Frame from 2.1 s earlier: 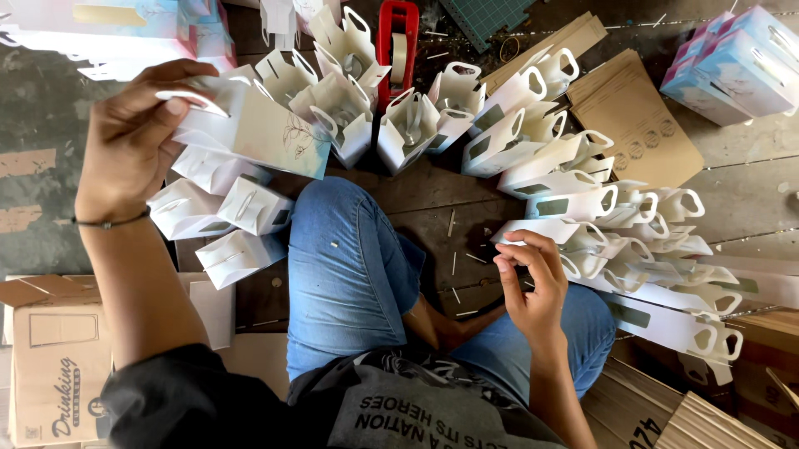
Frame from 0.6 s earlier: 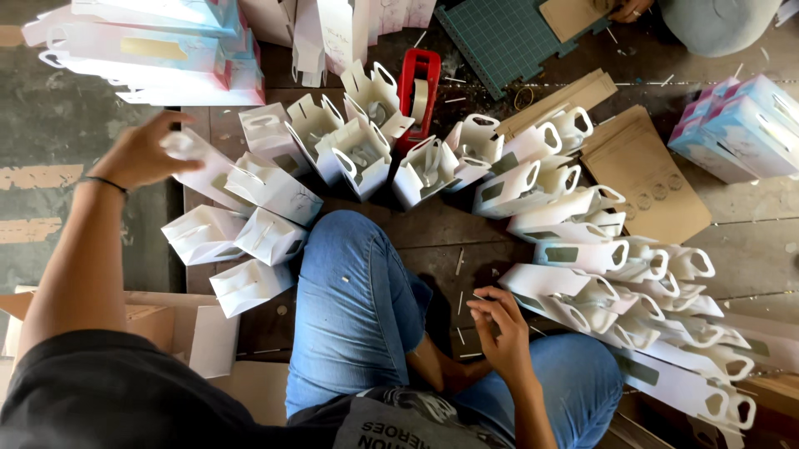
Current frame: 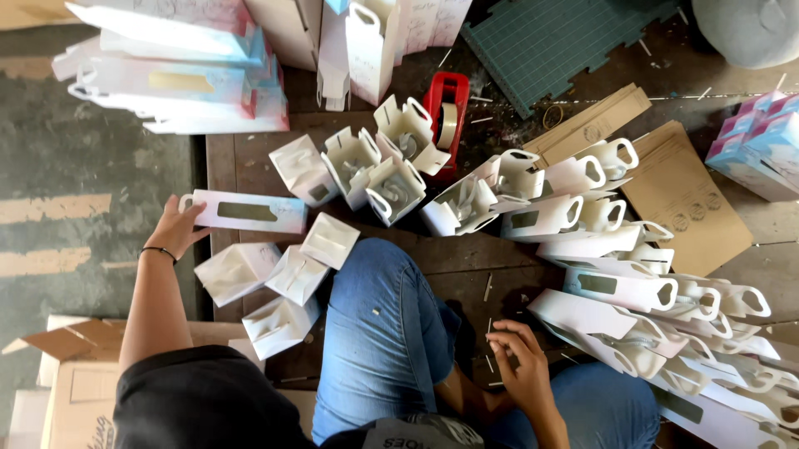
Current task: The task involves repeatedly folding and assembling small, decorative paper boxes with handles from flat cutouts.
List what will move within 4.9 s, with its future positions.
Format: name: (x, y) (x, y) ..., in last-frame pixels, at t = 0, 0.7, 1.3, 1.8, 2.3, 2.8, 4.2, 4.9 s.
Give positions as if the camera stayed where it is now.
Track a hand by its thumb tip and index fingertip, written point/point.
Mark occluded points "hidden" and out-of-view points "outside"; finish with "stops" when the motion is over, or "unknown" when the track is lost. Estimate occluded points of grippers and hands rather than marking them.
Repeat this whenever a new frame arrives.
pink and blue handled paper box: (237, 272) (206, 264) (239, 244) (234, 255) stops
pink and blue handled paper box: (297, 274) (297, 274) (297, 274) (314, 277) (298, 277) (167, 157) (193, 178) hidden
pink and blue handled paper box: (303, 171) (303, 171) (303, 171) (303, 171) (303, 171) (303, 171) (286, 155) (235, 167)
left hand: (198, 204)/(179, 197) (165, 266)/(152, 242) (180, 244)/(189, 248) (324, 280)/(275, 242) (297, 278)/(251, 233) (91, 159)/(79, 133) (286, 167)/(260, 118) (175, 170)/(177, 180)
right hand: (497, 345)/(487, 339) (486, 354)/(476, 347) (484, 355)/(475, 348) (475, 364)/(465, 357) (476, 371)/(467, 365) (484, 359)/(476, 354) (479, 358)/(473, 353) (475, 360)/(468, 355)

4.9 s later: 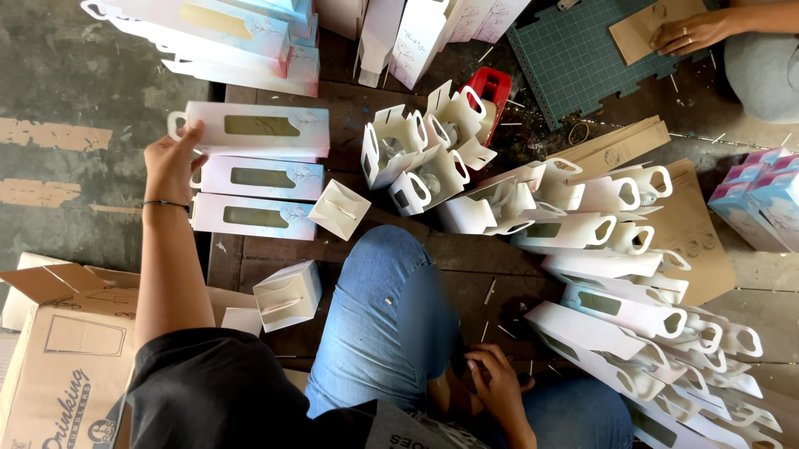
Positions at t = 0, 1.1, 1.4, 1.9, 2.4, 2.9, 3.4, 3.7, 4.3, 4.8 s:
pink and blue handled paper box: (338, 210) (256, 193) (248, 171) stops
pink and blue handled paper box: (287, 296) (287, 296) (287, 296) (287, 296) (237, 230) (246, 221) stops
pink and blue handled paper box: (582, 337) (582, 337) (582, 337) (582, 337) (582, 337) (582, 337) (582, 337) (582, 337) (575, 326) (518, 348)
left hand: (196, 120)/(194, 131) (201, 178)/(187, 168) (192, 157)/(187, 162) (294, 351)/(296, 268) (171, 230)/(173, 236) (202, 196)/(101, 182) (320, 148)/(324, 121) (345, 177)/(343, 138) (577, 377)/(632, 322) (540, 387)/(571, 341)
right hand: (472, 364)/(465, 357) (467, 367)/(461, 362) (469, 371)/(462, 365) (464, 368)/(458, 363) (469, 367)/(463, 363) (466, 363)/(461, 359) (475, 364)/(472, 362) (496, 352)/(494, 349) (598, 380)/(610, 385) (604, 419)/(598, 404)

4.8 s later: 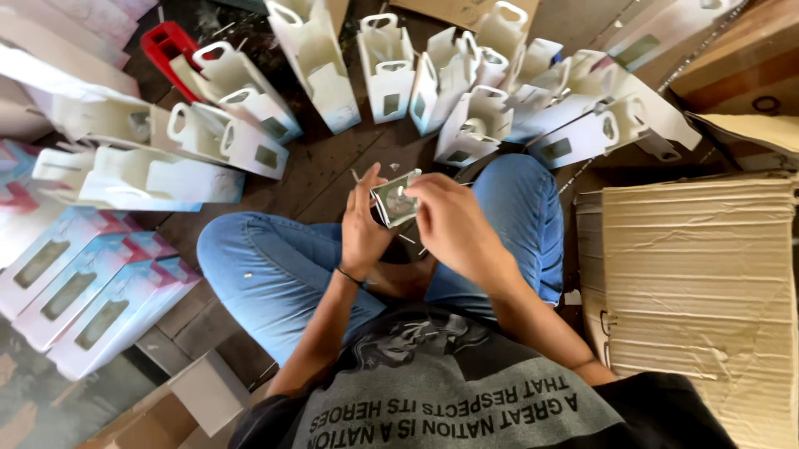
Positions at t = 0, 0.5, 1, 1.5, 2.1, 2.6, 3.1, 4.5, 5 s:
pink and blue handled paper box: (396, 202) (398, 218) (396, 220) (379, 198) (370, 203) (364, 211) (363, 218) (345, 236) (352, 223)
left hand: (404, 218)/(379, 165) (387, 243)/(379, 195) (388, 243)/(380, 205) (361, 216)/(360, 193) (353, 214)/(348, 185) (359, 228)/(353, 199) (362, 234)/(350, 206) unknown
right hand: (420, 200)/(404, 194) (400, 240)/(400, 227) (399, 246)/(397, 228) (367, 225)/(368, 212) (358, 226)/(352, 205) (357, 243)/(348, 218) (360, 254)/(349, 236) (360, 248)/(350, 230) unknown

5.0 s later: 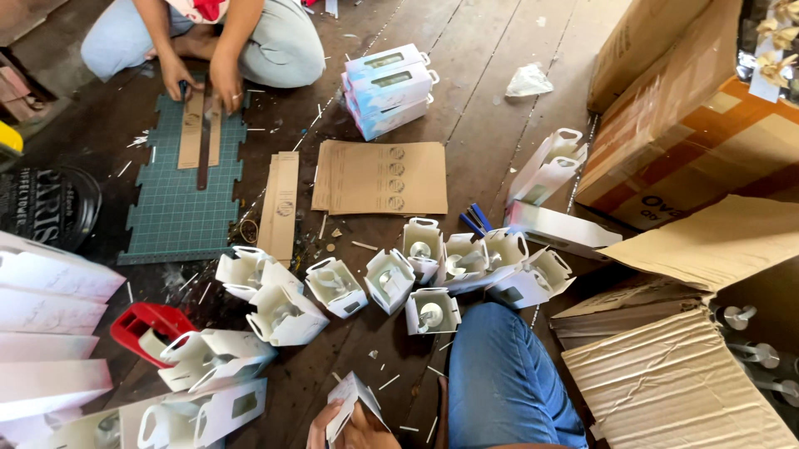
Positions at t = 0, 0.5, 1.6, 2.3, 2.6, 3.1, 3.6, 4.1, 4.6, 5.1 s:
pink and blue handled paper box: (351, 409) (354, 396) (338, 413) (336, 423) (334, 422) (326, 412) (329, 404) (340, 410) (326, 393) (337, 420)

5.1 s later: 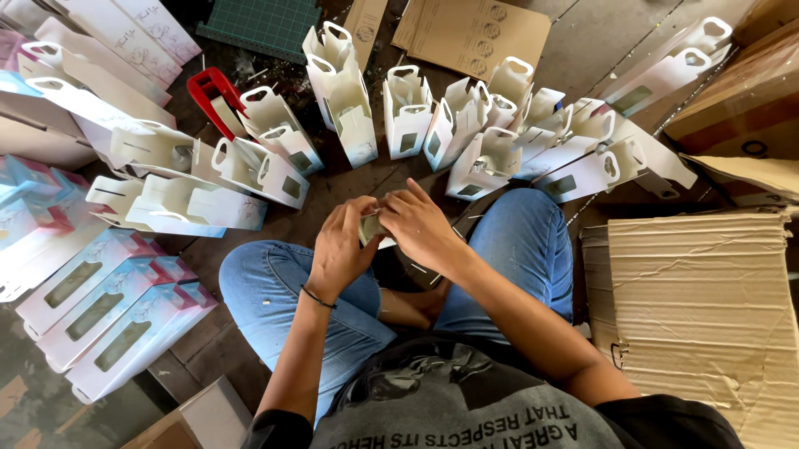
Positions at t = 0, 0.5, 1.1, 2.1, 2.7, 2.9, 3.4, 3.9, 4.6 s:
left hand: (381, 236)/(373, 201) (382, 248)/(376, 230) (379, 254)/(376, 227) (374, 246)/(371, 210) (370, 243)/(366, 212) (376, 248)/(372, 216) (378, 230)/(364, 210) (382, 234)/(374, 217) (378, 227)/(371, 212)
right hand: (393, 229)/(384, 223) (389, 235)/(393, 232) (400, 241)/(387, 226) (374, 228)/(382, 227) (375, 245)/(385, 240) (381, 248)/(389, 241) (376, 217)/(362, 210) (399, 214)/(398, 211) (389, 209)/(393, 213)

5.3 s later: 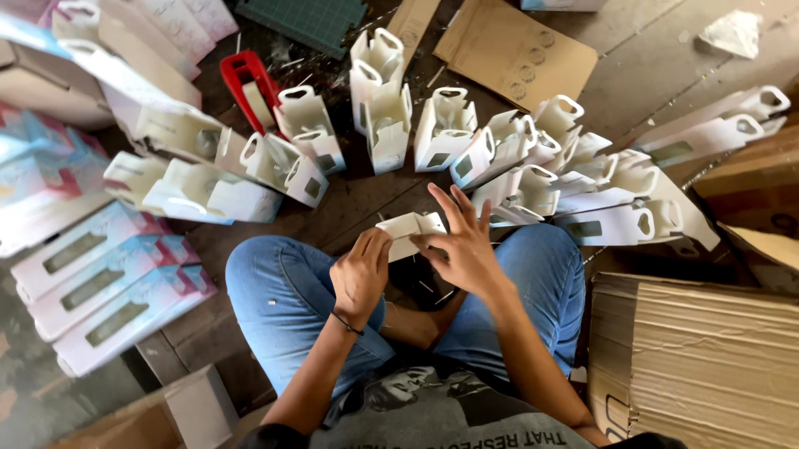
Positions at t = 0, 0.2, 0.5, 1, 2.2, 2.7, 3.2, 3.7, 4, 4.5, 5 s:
pink and blue handled paper box: (407, 234) (406, 235) (399, 238) (400, 236) (398, 236) (399, 236) (397, 239) (398, 242) (403, 243) (149, 290) (150, 373)
left hand: (387, 236)/(386, 238) (403, 239)/(396, 238) (397, 233)/(387, 240) (406, 240)/(400, 236) (396, 232)/(390, 233) (405, 238)/(400, 248) (389, 242)/(386, 254) (386, 250)/(397, 228) (390, 247)/(398, 240) (17, 341)/(27, 311) (83, 427)/(73, 399)
right hand: (421, 248)/(416, 242) (440, 237)/(430, 217) (420, 236)/(414, 225) (416, 237)/(420, 232) (413, 234)/(410, 227) (417, 228)/(417, 231) (410, 235)/(410, 235) (411, 243)/(408, 234) (410, 239)/(413, 237) (415, 261)/(405, 244) (426, 267)/(420, 260)

